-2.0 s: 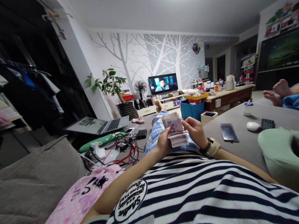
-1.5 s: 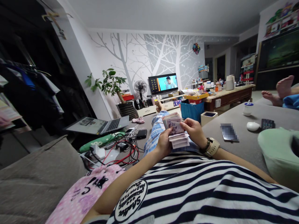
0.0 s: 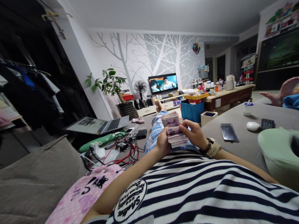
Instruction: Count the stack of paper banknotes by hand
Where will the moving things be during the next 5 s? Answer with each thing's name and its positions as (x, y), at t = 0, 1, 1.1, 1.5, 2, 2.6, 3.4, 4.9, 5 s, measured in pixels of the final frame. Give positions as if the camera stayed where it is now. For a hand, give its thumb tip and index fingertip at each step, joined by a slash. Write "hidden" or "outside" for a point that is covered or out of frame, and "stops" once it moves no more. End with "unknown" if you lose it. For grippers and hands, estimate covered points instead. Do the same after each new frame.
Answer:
left hand: (171, 124)/(177, 123) (170, 125)/(178, 124) (171, 125)/(178, 123) (172, 126)/(178, 125) (174, 128)/(177, 129) (172, 125)/(178, 123) (172, 125)/(178, 123) stops

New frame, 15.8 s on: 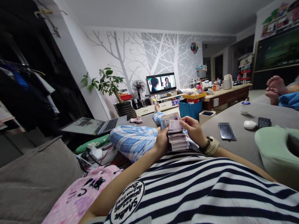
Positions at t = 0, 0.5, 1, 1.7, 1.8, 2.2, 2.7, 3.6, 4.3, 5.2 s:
right hand: (180, 122)/(181, 125) (181, 121)/(181, 126) (181, 122)/(181, 128) (181, 124)/(182, 130) (183, 123)/(181, 132) (179, 122)/(183, 126) (180, 123)/(183, 129) (180, 124)/(180, 128) (180, 125)/(180, 129) (180, 125)/(181, 131)

